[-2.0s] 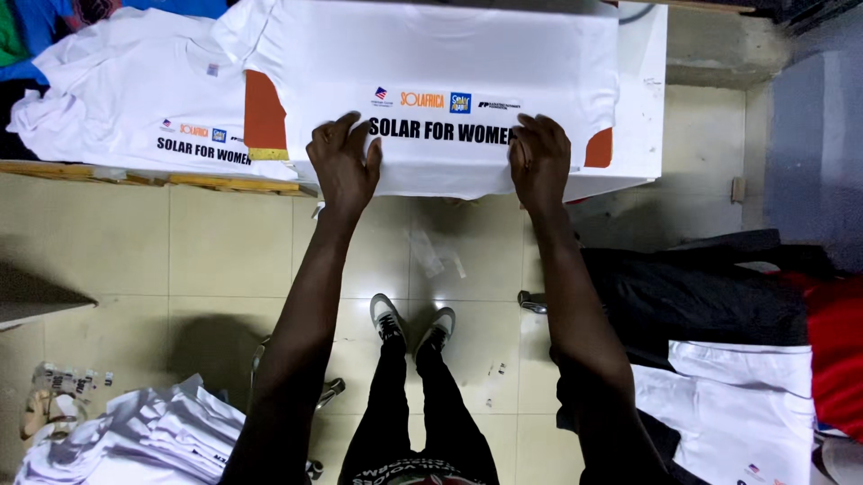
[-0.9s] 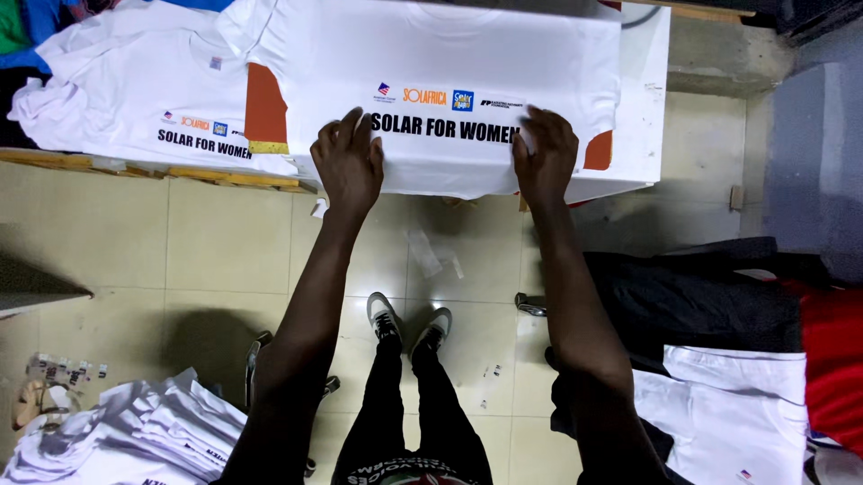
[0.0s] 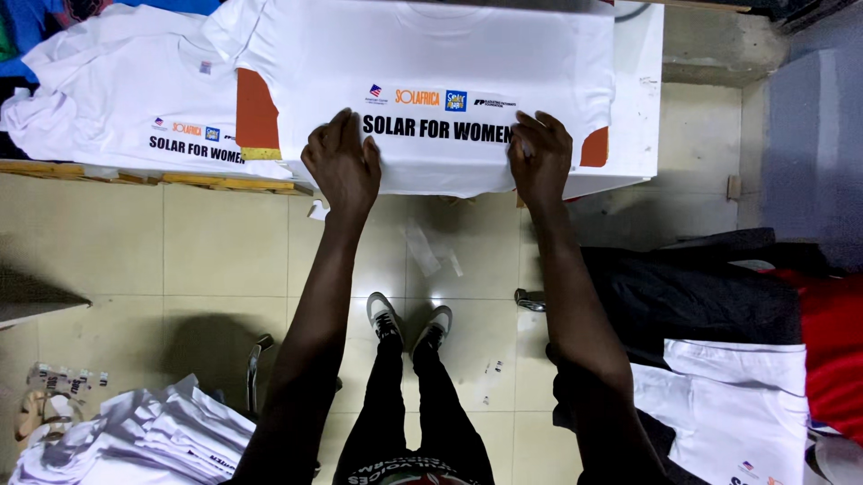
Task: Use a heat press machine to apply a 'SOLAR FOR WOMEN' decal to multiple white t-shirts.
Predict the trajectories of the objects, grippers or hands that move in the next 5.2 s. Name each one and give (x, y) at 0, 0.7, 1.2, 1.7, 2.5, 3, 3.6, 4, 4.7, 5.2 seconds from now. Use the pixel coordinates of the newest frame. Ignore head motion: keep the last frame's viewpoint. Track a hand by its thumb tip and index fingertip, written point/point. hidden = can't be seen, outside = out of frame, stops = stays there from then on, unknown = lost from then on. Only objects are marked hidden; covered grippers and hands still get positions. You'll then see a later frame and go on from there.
left hand: (370, 138)/(356, 118) (368, 139)/(352, 119) (365, 139)/(351, 118) (336, 103)/(305, 90) (360, 93)/(300, 87) (357, 91)/(297, 85) (358, 93)/(296, 85) (358, 93)/(297, 86) (361, 136)/(351, 126) (359, 135)/(350, 125)
right hand: (515, 136)/(513, 129) (515, 135)/(513, 130) (511, 135)/(512, 130) (516, 130)/(521, 119) (527, 123)/(531, 113) (532, 105)/(561, 116) (517, 103)/(561, 112) (517, 104)/(564, 109) (508, 121)/(510, 123) (505, 119)/(510, 120)

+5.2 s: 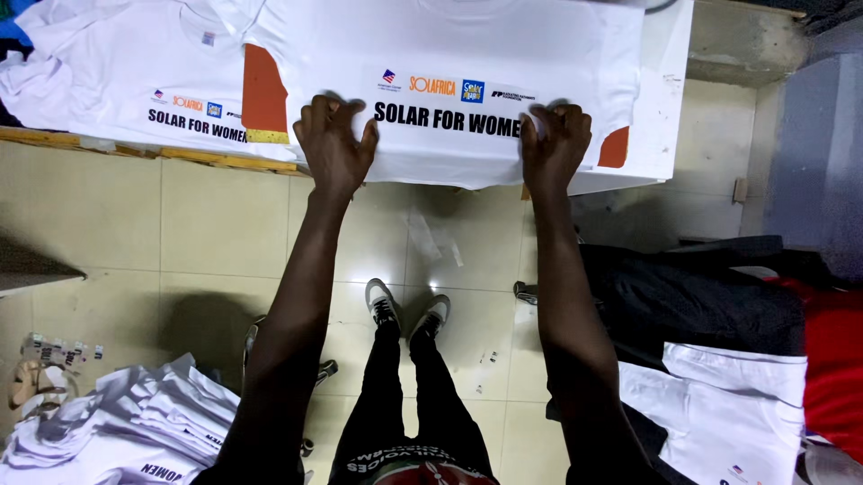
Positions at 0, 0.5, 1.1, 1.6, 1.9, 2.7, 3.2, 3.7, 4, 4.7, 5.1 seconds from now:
white t-shirt: (448, 78) (449, 79) (451, 88) (446, 121) (459, 155) (441, 216) (441, 208) (443, 188) (463, 117) stops
left hand: (373, 123)/(364, 112) (346, 130)/(325, 115) (317, 134)/(299, 153) (342, 243)/(337, 245) (332, 261)/(329, 273) (283, 304)/(288, 308) (284, 297)/(287, 297) (301, 283)/(303, 285) (304, 265)/(308, 267) (364, 176)/(360, 158) outside
right hand: (525, 114)/(531, 115) (549, 131)/(559, 128) (578, 150)/(595, 174) (504, 235)/(513, 231) (515, 268)/(524, 271) (554, 305)/(549, 318) (554, 301)/(549, 315) (541, 286)/(539, 292) (535, 262)/(533, 262) (548, 156)/(543, 142) outside

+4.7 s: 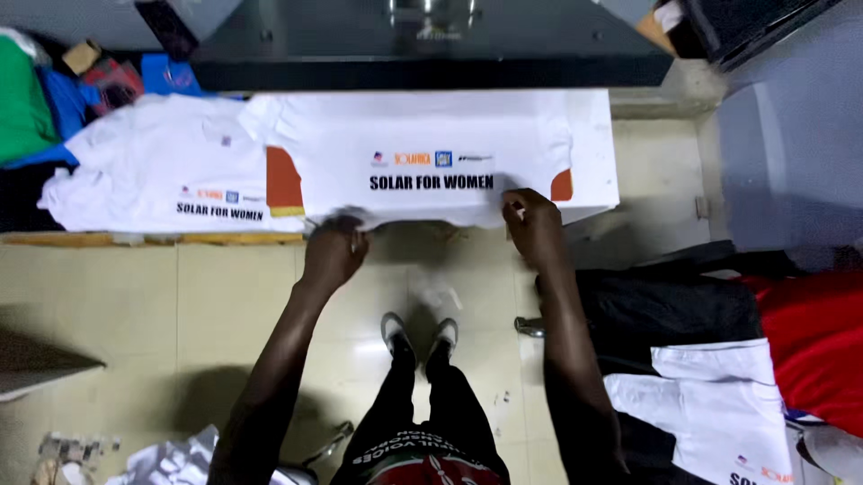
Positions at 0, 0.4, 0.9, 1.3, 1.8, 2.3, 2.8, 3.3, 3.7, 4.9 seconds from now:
black heat press lid with handle: (431, 40) (431, 40) (433, 32) (436, 65) (441, 105) (430, 112) (433, 114) (420, 114) stops
left hand: (366, 238)/(361, 225) (445, 115)/(449, 85) outside outside outside (436, 152)/(417, 152) (448, 194)/(438, 204) (430, 190)/(420, 196) (431, 183)/(423, 178) (425, 199)/(415, 192)
right hand: (506, 205)/(500, 195) (568, 67)/(552, 34) outside outside outside (452, 157)/(453, 148) (438, 202)/(450, 201) (430, 200)/(445, 197) (432, 202)/(442, 192) (430, 200)/(442, 202)

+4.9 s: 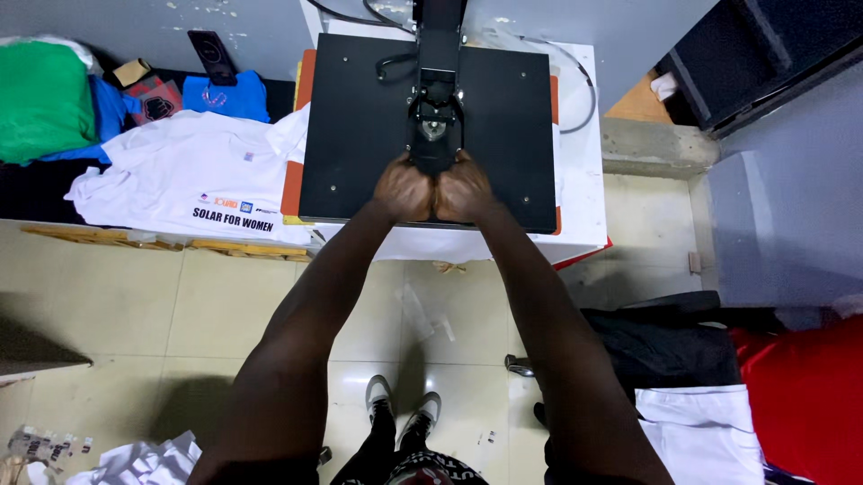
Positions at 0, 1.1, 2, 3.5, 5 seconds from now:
left hand: (430, 204)/(422, 196) (436, 189)/(427, 193) (433, 195)/(424, 192) (432, 199)/(422, 193) (435, 112)/(417, 118)
right hand: (434, 201)/(446, 204) (432, 199)/(443, 202) (436, 201)/(445, 200) (429, 198)/(441, 196) (445, 103)/(454, 141)

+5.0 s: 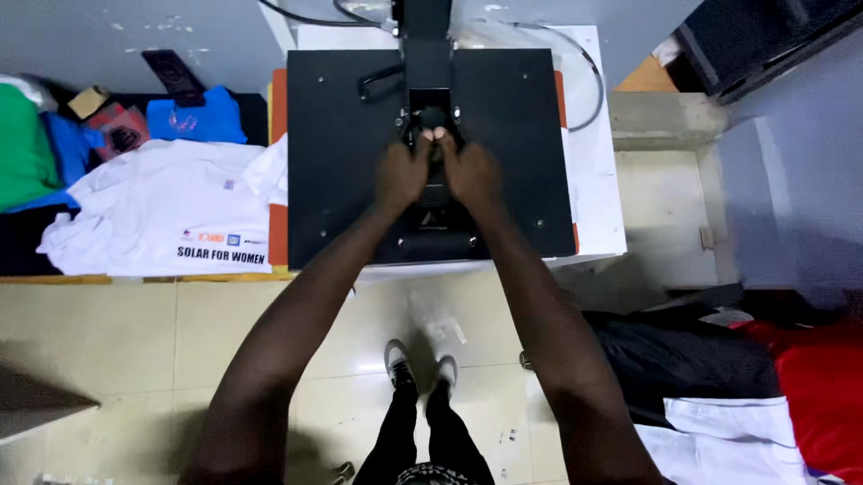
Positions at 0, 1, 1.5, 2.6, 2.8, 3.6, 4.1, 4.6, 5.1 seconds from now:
white t-shirt: (431, 271) (431, 271) (431, 271) (431, 271) (431, 271) (431, 271) (439, 232) (434, 230) (440, 258)
black heat press lid with handle: (429, 155) (433, 156) (441, 154) (439, 98) (439, 127) hidden hidden hidden hidden
left hand: (427, 136)/(407, 143) (430, 112)/(430, 127) outside outside outside (350, 270)/(347, 257) (326, 261)/(296, 272) (360, 333)/(356, 331) (335, 298)/(325, 293)
right hand: (439, 129)/(452, 167) (430, 155)/(458, 158) outside outside outside (513, 262)/(505, 250) (529, 254)/(560, 254) (490, 308)/(495, 313) (535, 290)/(555, 282)

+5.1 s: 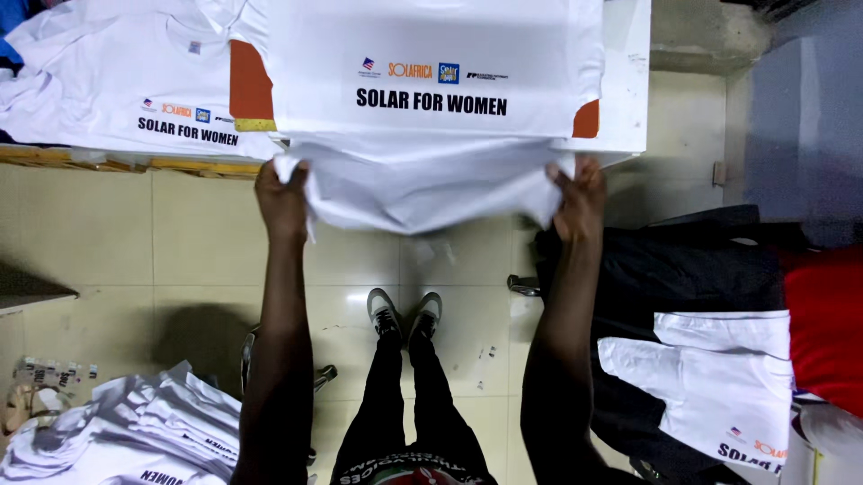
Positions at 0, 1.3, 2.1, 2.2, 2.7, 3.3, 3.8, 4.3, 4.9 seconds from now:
white t-shirt: (431, 92) (423, 58) (428, 43) (429, 48) (429, 54) (427, 58) (424, 53) (414, 42) (411, 46)
left hand: (308, 164)/(297, 156) (345, 142)/(315, 126) (332, 137)/(330, 148) (332, 139)/(330, 147) (333, 135)/(329, 141) (336, 137)/(328, 139) (329, 135)/(329, 139) (330, 137)/(315, 131) (319, 128)/(305, 135)
right hand: (539, 167)/(563, 159) (495, 111)/(498, 117) (497, 123)/(497, 115) (501, 124)/(501, 119) (498, 119)/(501, 107) (488, 120)/(491, 111) (481, 135)/(479, 129) (464, 130)/(458, 117) (449, 114)/(453, 97)

